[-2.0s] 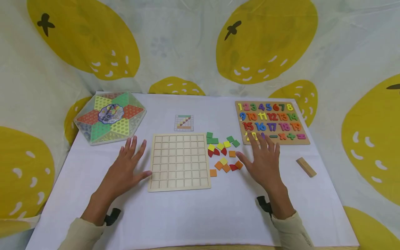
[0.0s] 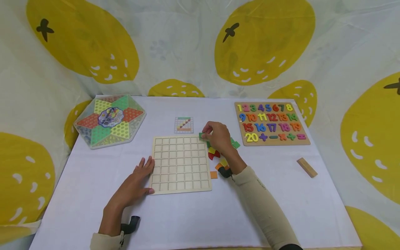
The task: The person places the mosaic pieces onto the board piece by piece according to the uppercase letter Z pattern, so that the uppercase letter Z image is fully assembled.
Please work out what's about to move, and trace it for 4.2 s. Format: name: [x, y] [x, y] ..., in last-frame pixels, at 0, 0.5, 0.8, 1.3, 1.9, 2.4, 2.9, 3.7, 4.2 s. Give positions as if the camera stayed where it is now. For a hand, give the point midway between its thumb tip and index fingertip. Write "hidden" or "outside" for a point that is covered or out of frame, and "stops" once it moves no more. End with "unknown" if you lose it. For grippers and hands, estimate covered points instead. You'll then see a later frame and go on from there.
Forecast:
green square tile: [202, 135] [182, 138] [173, 140] [166, 141] stops
green square tile: [209, 144] [209, 144] [209, 144] [209, 144] [209, 144] [209, 144] [209, 144] [206, 141] [187, 140]
right hand: [206, 134] [187, 137] [178, 139] [170, 140] [171, 141] [187, 141] [211, 143] [210, 140] [191, 139]

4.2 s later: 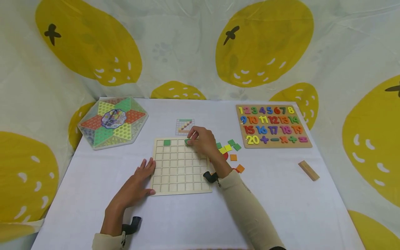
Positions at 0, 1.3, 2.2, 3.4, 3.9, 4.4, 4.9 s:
green square tile: [188, 142] [173, 143] stops
green square tile: [219, 145] [219, 145] [219, 145] [204, 143] [187, 142] [180, 143] [181, 143]
right hand: [192, 140] [179, 141] [218, 144] [207, 141] [192, 141] stops

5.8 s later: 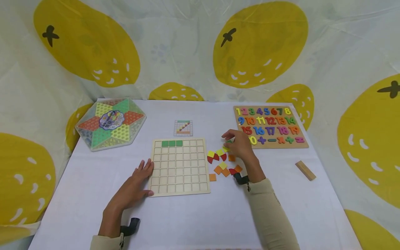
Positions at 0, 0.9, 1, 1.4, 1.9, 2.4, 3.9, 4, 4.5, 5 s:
green square tile: [229, 143] [227, 143] [227, 143] [213, 140] [189, 143] [185, 144] stops
green square tile: [235, 148] [235, 148] [235, 148] [235, 148] [235, 148] [235, 148] [235, 148] [235, 148] [233, 148] [216, 143]
right hand: [227, 141] [233, 142] [232, 141] [218, 138] [194, 141] [191, 142] [237, 146] [238, 147] [238, 148] [222, 142]

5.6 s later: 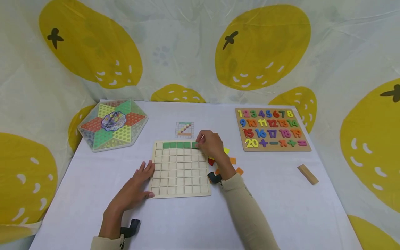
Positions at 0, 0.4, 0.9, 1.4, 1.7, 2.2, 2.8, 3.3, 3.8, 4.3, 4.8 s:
red quarter-circle tile: [217, 159] [217, 159] [217, 159] [217, 159] [217, 159] [215, 158] [197, 152] [194, 151] stops
right hand: [200, 144] [198, 144] [200, 144] [218, 155] [220, 158] [217, 156] [202, 150] [198, 151] [211, 151] [216, 158] [213, 152]

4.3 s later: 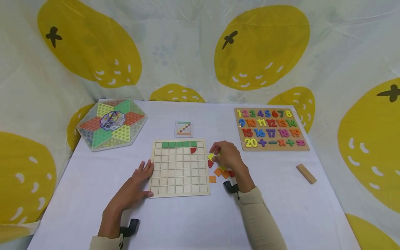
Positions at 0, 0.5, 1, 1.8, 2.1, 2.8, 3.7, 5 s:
yellow square tile: [211, 156] [207, 152] [189, 151] [186, 150] stops
red quarter-circle tile: [210, 164] [210, 164] hidden hidden hidden [210, 164] [204, 159] [186, 157]
right hand: [215, 157] [213, 151] [195, 150] [192, 150] [193, 149] [215, 164] [208, 159] [190, 154]

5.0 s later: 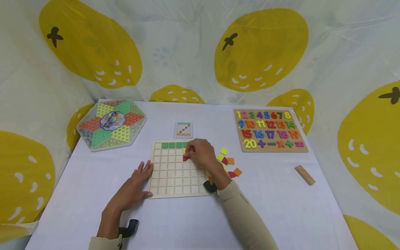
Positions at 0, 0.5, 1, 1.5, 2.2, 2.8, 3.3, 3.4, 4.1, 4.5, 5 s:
yellow square tile: [224, 151] [224, 151] [224, 151] [223, 151] [190, 157] [179, 158] stops
right hand: [190, 155] [211, 151] [228, 152] [226, 150] [195, 155] [183, 158] [184, 158] [187, 156] [224, 157] [229, 162] [227, 160]

